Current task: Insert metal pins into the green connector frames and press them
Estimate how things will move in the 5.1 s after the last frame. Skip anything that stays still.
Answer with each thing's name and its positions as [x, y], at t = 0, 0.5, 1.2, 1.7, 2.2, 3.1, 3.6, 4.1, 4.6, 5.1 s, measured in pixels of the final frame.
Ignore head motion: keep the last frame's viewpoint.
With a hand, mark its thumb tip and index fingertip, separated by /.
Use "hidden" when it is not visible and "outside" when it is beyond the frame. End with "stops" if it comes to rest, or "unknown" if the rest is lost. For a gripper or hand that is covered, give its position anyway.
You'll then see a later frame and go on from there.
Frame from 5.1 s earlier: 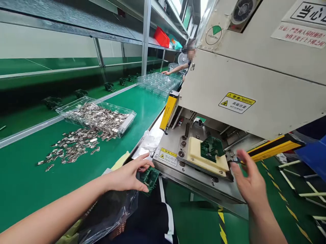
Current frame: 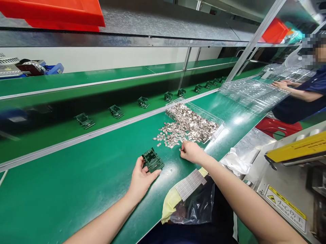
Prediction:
green connector frame: [153, 161] [152, 162] [151, 162] [157, 168] [161, 172] [159, 175] [158, 178] [161, 182] [181, 193] [211, 169]
sheet of metal pins: [190, 184] [190, 184] [190, 184] [190, 184] [190, 184] [190, 184] [190, 184] [190, 184] [190, 184] [206, 182]
small metal contact: [180, 150] [180, 150] [177, 156] [166, 174] hidden hidden hidden hidden hidden hidden
left hand: [160, 169]/[149, 158] [160, 171]/[151, 161] [158, 171]/[148, 157] [159, 178]/[155, 162] [158, 176]/[158, 164] [158, 177]/[156, 167] [159, 178]/[157, 169] [163, 182]/[159, 172] [182, 194]/[175, 182] [211, 170]/[202, 161]
right hand: [183, 151]/[183, 150] [183, 150]/[183, 151] [179, 156]/[177, 157] [168, 174]/[166, 176] [163, 172]/[165, 177] [161, 177]/[162, 179] [161, 178]/[164, 180] [163, 182]/[168, 184] [181, 193]/[186, 197] [206, 189]/[201, 186]

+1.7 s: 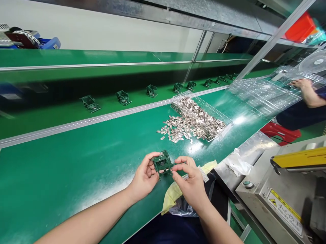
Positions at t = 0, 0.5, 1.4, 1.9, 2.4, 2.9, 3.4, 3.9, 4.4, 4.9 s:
green connector frame: [162, 163] [166, 167] [165, 171] [164, 173] [166, 177] [184, 189] [214, 167] stops
sheet of metal pins: [202, 176] [202, 176] [202, 176] [202, 176] [202, 176] [202, 176] [211, 182] stops
left hand: [163, 173]/[160, 156] [163, 171]/[163, 159] [163, 172]/[161, 162] [163, 173]/[161, 164] [168, 177]/[164, 166] [187, 191]/[180, 178] [218, 171]/[209, 160] [216, 169]/[210, 159] stops
right hand: [173, 170]/[171, 172] [168, 167]/[169, 173] [166, 173]/[166, 174] [166, 174]/[169, 176] [169, 178]/[173, 181] [187, 191]/[191, 195] [209, 187]/[203, 184] [208, 182]/[202, 185] [203, 181]/[201, 187] [203, 180]/[201, 188]

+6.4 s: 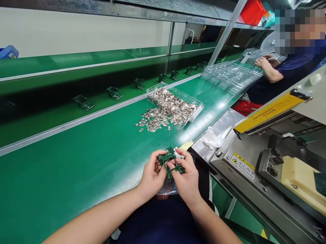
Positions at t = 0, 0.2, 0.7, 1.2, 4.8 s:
green connector frame: [171, 162] [170, 162] [177, 167] outside hidden
left hand: [167, 163]/[166, 154] [167, 165]/[166, 155] [172, 168]/[173, 157] outside [60, 150]/[46, 150]
right hand: [171, 163]/[170, 163] [171, 163]/[170, 165] [181, 177]/[185, 152] unknown

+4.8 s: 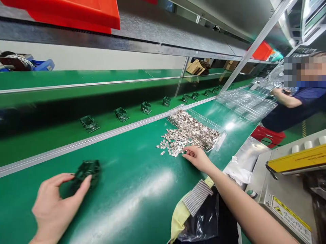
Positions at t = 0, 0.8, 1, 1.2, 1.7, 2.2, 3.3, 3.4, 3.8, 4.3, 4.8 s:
green connector frame: [87, 174] [120, 189] [123, 184] [130, 178] [157, 178] [157, 177] [164, 183] [164, 183] [166, 184] [169, 188] [167, 191]
small metal contact: hidden hidden hidden hidden [186, 159] [184, 158] [182, 184] [181, 186] [176, 186] hidden hidden
left hand: [88, 174]/[74, 174] [120, 199]/[117, 167] [124, 195]/[120, 170] [138, 188]/[127, 175] [169, 190]/[155, 175] [166, 188]/[155, 173] [171, 195]/[159, 176] [171, 195]/[161, 176] [168, 193]/[161, 176] [168, 195]/[165, 179] [165, 191]/[164, 181]
right hand: [184, 155]/[182, 152] [178, 156]/[182, 156] [181, 158]/[184, 158] [182, 158]/[185, 159] [189, 157]/[185, 154] [189, 161]/[184, 158] [184, 186]/[183, 182] [182, 186]/[182, 179] [179, 187]/[178, 187] [171, 187]/[171, 191] [171, 189]/[174, 190]

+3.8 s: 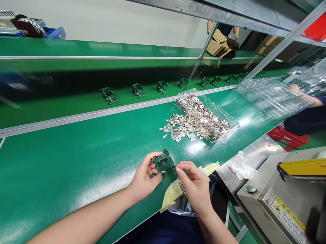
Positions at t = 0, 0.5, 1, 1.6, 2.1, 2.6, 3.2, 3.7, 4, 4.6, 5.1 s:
green connector frame: [165, 163] [167, 167] [165, 170] [170, 177] [182, 186] [183, 190] [184, 193] [200, 200] [217, 171] [217, 169] [215, 167]
sheet of metal pins: [183, 186] [183, 186] [183, 186] [183, 186] [183, 186] [183, 186] [183, 186] [183, 186] [212, 184] [212, 182] [209, 184]
left hand: [166, 172]/[161, 156] [165, 174]/[164, 159] [163, 170]/[164, 161] [171, 178]/[169, 167] [185, 188]/[180, 175] [184, 190]/[181, 178] [184, 192]/[182, 180] [201, 201]/[198, 186] [216, 173]/[212, 161] [211, 172]/[215, 162] [213, 171]/[213, 160]
right hand: [177, 168]/[176, 168] [169, 167]/[168, 170] [169, 169]/[171, 170] [174, 178]/[181, 179] [186, 190]/[192, 188] [186, 194]/[192, 192] [186, 198]/[196, 198] [209, 202]/[209, 199] [211, 187]/[208, 182] [215, 184]/[212, 183] [210, 190]/[207, 188]

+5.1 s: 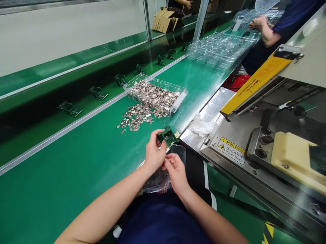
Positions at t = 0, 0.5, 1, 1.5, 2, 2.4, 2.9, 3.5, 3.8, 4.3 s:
green connector frame: [318, 163] [318, 163] [318, 163] [318, 163] [318, 163] [318, 163] [318, 163] [318, 163] [318, 163] [237, 152]
green connector frame: [167, 137] [158, 133] [162, 134] [162, 133] [157, 135] [150, 156] [154, 160] [170, 178] hidden outside
sheet of metal pins: [166, 153] [164, 152] [164, 157] [164, 157] [160, 157] [161, 149] [161, 149] [161, 149] [161, 149] hidden
left hand: [166, 141]/[163, 131] [160, 136]/[154, 131] [163, 137]/[158, 129] [163, 137]/[158, 129] [160, 138]/[154, 131] [150, 160]/[146, 150] [150, 165]/[149, 154] [169, 176]/[172, 163] [318, 197]/outside [264, 167]/[261, 138]
right hand: [166, 158]/[167, 158] [159, 161]/[158, 166] [161, 159]/[161, 164] [162, 160]/[161, 165] [169, 162]/[170, 160] [161, 161]/[158, 161] [153, 161]/[154, 165] [177, 198]/[174, 166] unknown

